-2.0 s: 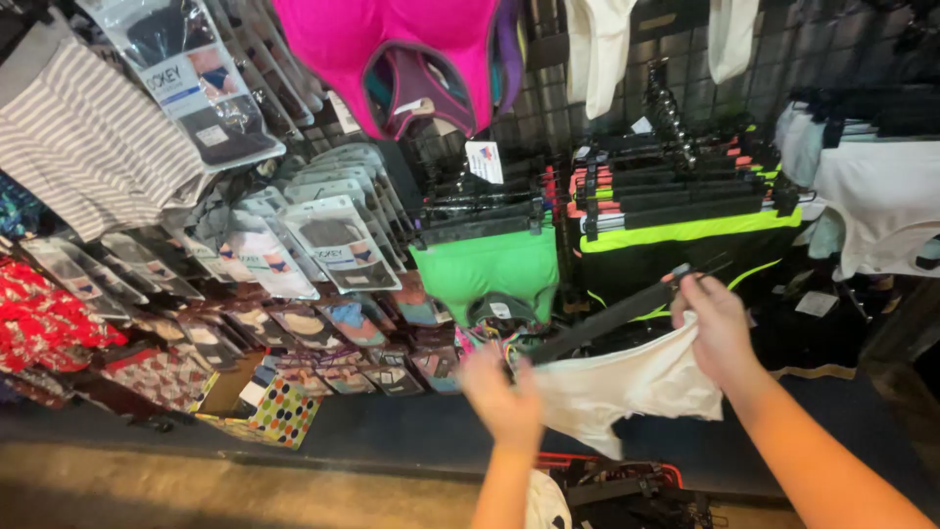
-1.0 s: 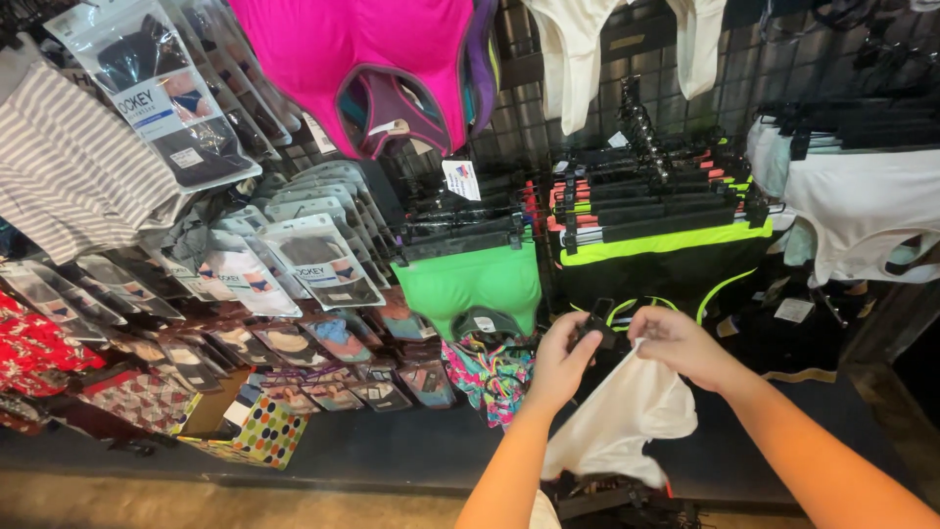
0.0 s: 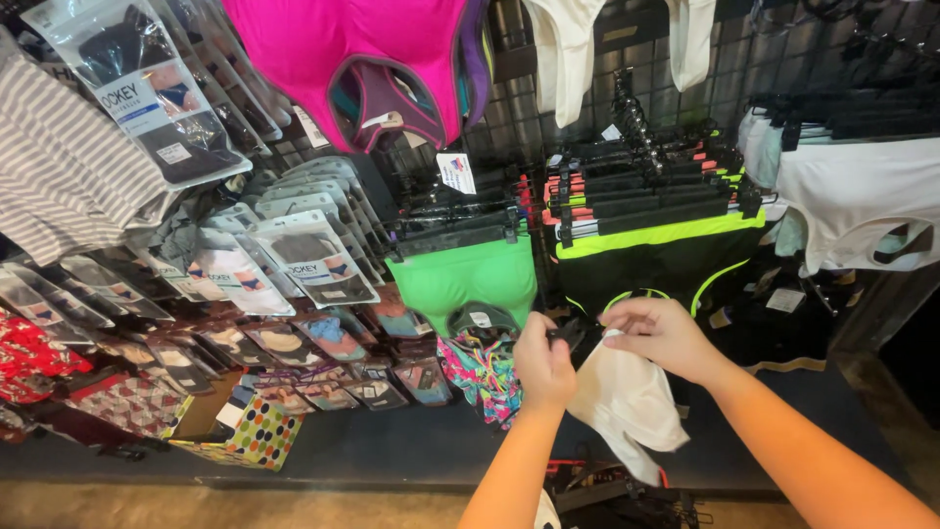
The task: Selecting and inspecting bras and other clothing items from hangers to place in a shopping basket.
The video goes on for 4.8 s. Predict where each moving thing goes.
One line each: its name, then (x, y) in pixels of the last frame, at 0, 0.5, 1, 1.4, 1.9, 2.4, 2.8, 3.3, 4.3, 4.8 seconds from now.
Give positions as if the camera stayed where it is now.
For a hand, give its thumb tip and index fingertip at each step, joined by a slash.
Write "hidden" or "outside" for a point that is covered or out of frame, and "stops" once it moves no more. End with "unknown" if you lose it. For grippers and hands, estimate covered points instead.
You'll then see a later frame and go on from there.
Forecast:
cream sports bra: (629, 404) (611, 420) (614, 417) (604, 423) (607, 421) (606, 426) (592, 434) (576, 410) (625, 263) (711, 33)
black clip hanger: (570, 338) (576, 347) (572, 343) (574, 351) (577, 343) (539, 377) (511, 403) (548, 356) (623, 169) outside
left hand: (561, 333)/(559, 334) (549, 321)/(559, 336) (530, 313)/(555, 333) (532, 315)/(551, 338) (553, 310)/(560, 336) (578, 321)/(579, 343) (615, 329)/(583, 346) (486, 380)/(443, 373) (465, 232)/(464, 208) outside
right hand: (607, 346)/(603, 324) (588, 359)/(584, 343) (582, 354)/(578, 341) (592, 369)/(585, 352) (592, 364)/(591, 351) (593, 365)/(595, 350) (581, 375)/(585, 333) (606, 355)/(611, 338) (791, 157)/(796, 134) outside

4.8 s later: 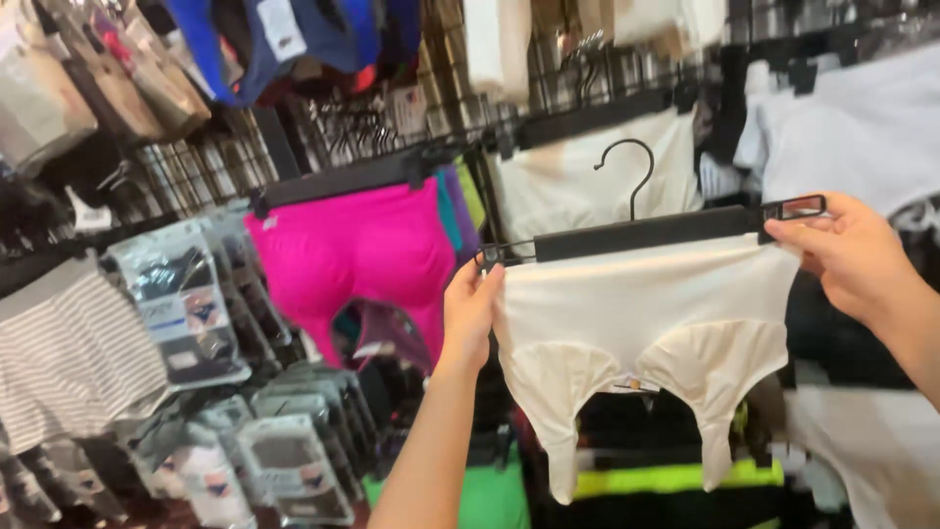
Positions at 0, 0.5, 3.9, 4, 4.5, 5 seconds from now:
cream sports bra: (643, 326) (641, 223) hidden hidden hidden hidden
black clip hanger: (643, 234) (642, 121) hidden hidden hidden hidden
left hand: (496, 273)/(498, 256) (518, 163)/(521, 171) unknown
right hand: (784, 232)/(786, 211) (754, 113)/(766, 100) outside outside outside outside

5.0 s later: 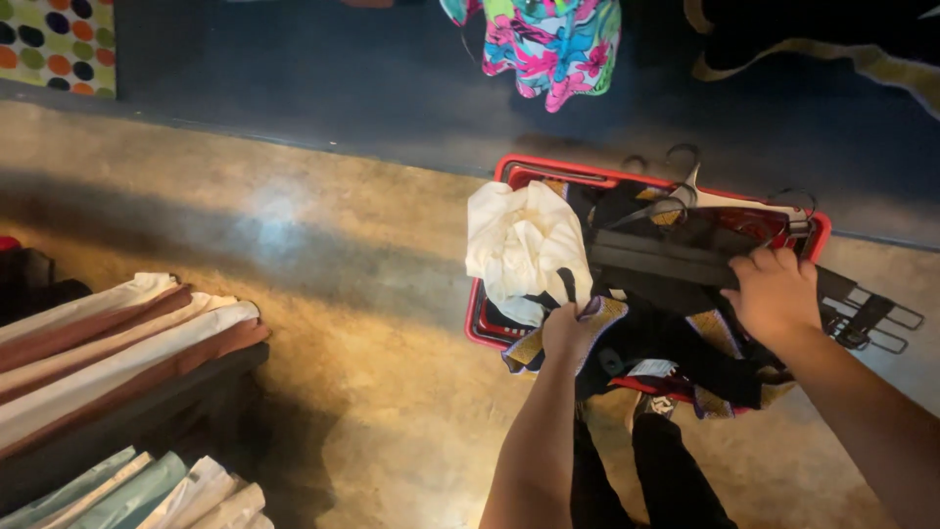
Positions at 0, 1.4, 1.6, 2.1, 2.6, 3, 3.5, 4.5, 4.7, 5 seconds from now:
white sports bra: (527, 242) (709, 437) hidden hidden outside hidden outside (742, 430) outside (881, 504)
black clip hanger: (683, 263) (715, 230) (725, 165) (723, 71) outside outside outside (724, 52) outside outside
left hand: (595, 319)/(584, 323) (698, 445)/(687, 275) unknown
right hand: (730, 293)/(739, 260) (763, 338)/(758, 345) (725, 321)/(716, 280) (762, 293)/(756, 227) (857, 202)/(886, 154) unknown

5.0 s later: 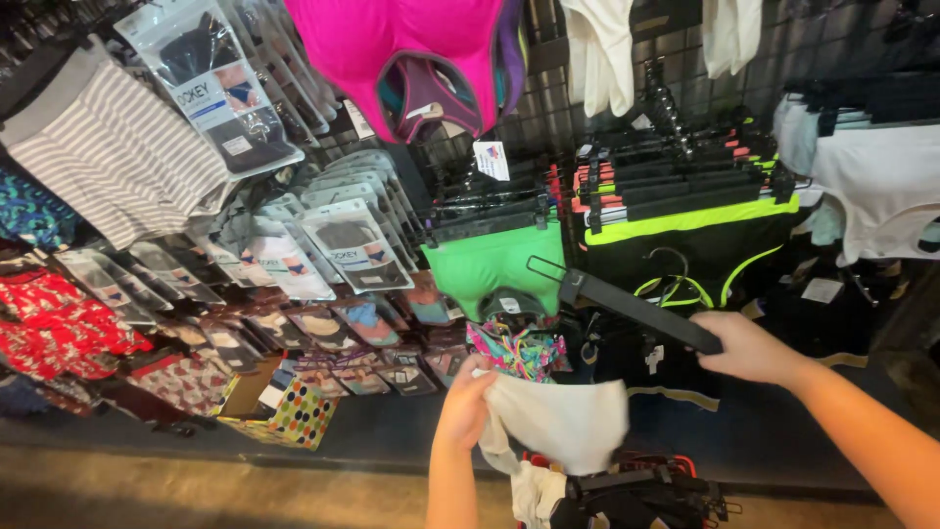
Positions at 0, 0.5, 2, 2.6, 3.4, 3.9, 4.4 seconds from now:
white sports bra: (558, 419) (568, 447) (619, 367) (623, 382) (619, 401) (576, 437) (587, 425)
black clip hanger: (646, 313) (547, 331) (662, 276) (635, 344) (623, 352) (578, 368) (596, 352)
left hand: (493, 377)/(488, 370) (545, 370)/(540, 366) (511, 365)/(512, 353) (547, 357)/(547, 338) (557, 355)/(555, 351) (572, 374)/(563, 372) (546, 385)/(553, 355)
right hand: (703, 359)/(692, 348) (560, 401)/(554, 381) (719, 324)/(716, 303) (703, 351)/(696, 330) (681, 375)/(675, 351) (583, 393)/(565, 350) (595, 349)/(577, 348)

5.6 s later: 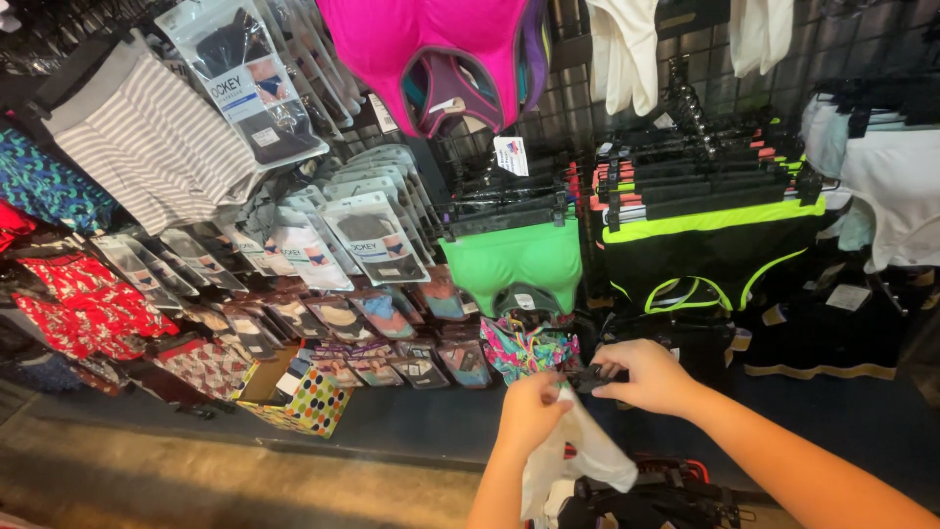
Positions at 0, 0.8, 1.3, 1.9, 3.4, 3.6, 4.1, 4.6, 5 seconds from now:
white sports bra: (579, 448) (574, 452) (575, 459) (564, 462) (583, 466) (596, 468) (573, 462) (585, 476) (545, 464)
black clip hanger: (599, 376) (594, 377) (586, 389) (582, 394) (568, 409) (578, 408) (611, 374) (612, 350) (597, 327)
left hand: (564, 408)/(561, 384) (548, 411)/(561, 389) (554, 414)/(555, 398) (553, 413)/(552, 403) (563, 419)/(544, 380) (563, 418)/(561, 408) (561, 413)/(542, 411) (545, 411)/(528, 412) (528, 396)/(514, 401)
right hand: (604, 395)/(599, 376) (595, 397)/(591, 375) (587, 406)/(581, 387) (587, 412)/(581, 389) (585, 423)/(570, 392) (580, 420)/(570, 405) (598, 431)/(591, 414) (607, 468)/(582, 457) (572, 478)/(557, 431)

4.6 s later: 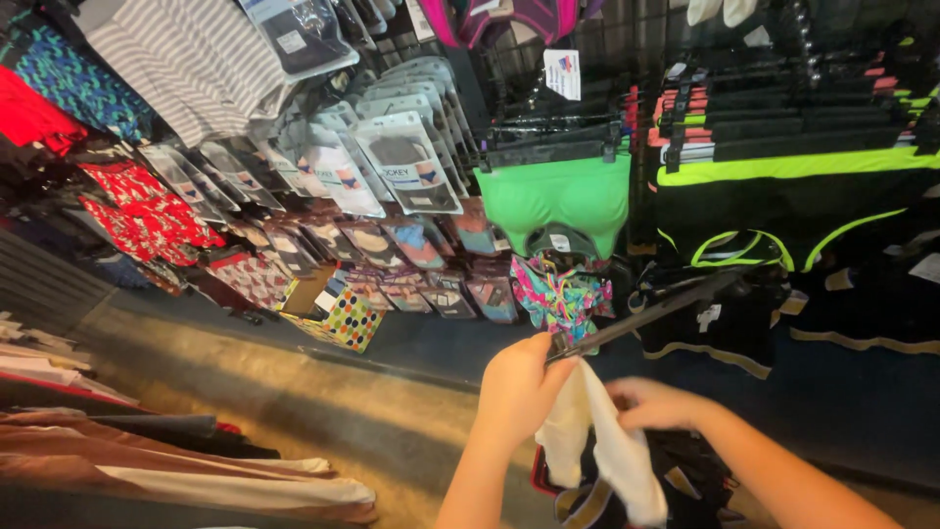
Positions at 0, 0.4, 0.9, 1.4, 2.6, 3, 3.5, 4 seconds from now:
white sports bra: (599, 433) (560, 416) (576, 379) (575, 394) (635, 378) (630, 393) (654, 394) (702, 428)
black clip hanger: (654, 312) (641, 285) (633, 253) (585, 309) (594, 330) (614, 344) (640, 352) (670, 377)
left hand: (570, 365)/(551, 364) (553, 349)/(537, 351) (554, 325)/(539, 329) (490, 361)/(490, 359) (499, 363)/(503, 366) (515, 374)/(519, 378) (539, 384)/(539, 376) (657, 367)/(648, 324)
right hand: (622, 427)/(597, 413) (584, 432)/(575, 385) (586, 395)/(617, 365) (696, 381)/(679, 361) (699, 325)/(680, 291) (700, 336)/(685, 312) (717, 324)/(717, 317) (680, 352)/(688, 346)

